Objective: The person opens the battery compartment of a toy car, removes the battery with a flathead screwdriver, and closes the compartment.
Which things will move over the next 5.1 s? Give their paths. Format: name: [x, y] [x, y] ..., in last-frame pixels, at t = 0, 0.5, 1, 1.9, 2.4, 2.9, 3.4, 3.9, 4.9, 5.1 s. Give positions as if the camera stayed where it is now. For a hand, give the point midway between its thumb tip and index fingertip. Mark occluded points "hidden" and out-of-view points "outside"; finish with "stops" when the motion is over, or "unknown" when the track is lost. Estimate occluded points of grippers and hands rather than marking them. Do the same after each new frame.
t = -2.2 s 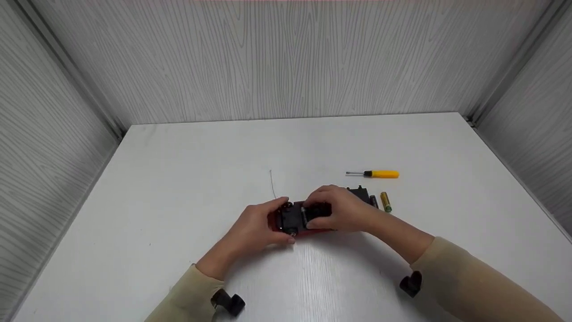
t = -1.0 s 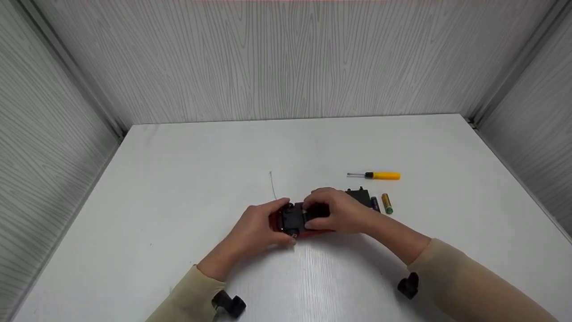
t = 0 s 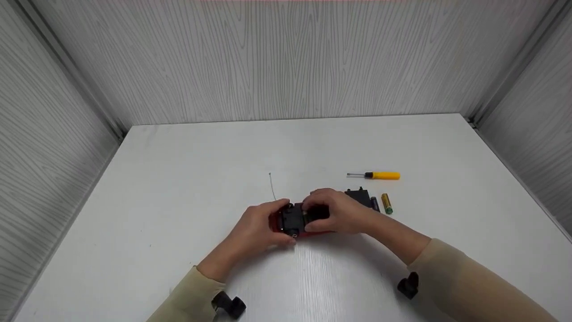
black and silver battery: [306, 216] [306, 215] [322, 204] [389, 192] [394, 199] stops
right hand: [301, 217] [303, 214] [318, 202] [382, 189] [388, 195] [390, 197] [389, 197] [389, 194] [354, 194] [353, 195]

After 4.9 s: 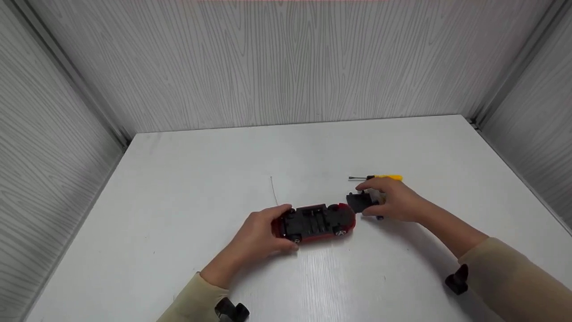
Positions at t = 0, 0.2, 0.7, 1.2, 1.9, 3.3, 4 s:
black battery compartment cover: [359, 202] [359, 202] [359, 201] [358, 201] [358, 195] [334, 218] [329, 218]
right hand: [356, 197] [355, 199] [357, 199] [356, 198] [357, 189] [336, 218] [337, 215]

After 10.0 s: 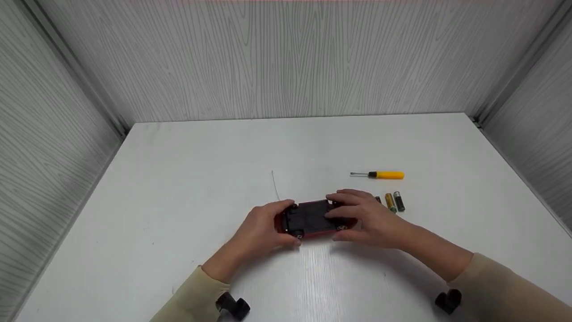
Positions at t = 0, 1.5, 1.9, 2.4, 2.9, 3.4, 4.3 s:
red toy car: [315, 220] [317, 220] [317, 220] [318, 218] [322, 192] [325, 176] [320, 180]
left hand: [294, 218] [284, 219] [285, 220] [286, 218] [284, 188] [285, 172] [279, 168]
right hand: [326, 224] [346, 212] [346, 213] [347, 210] [355, 187] [362, 171] [356, 168]

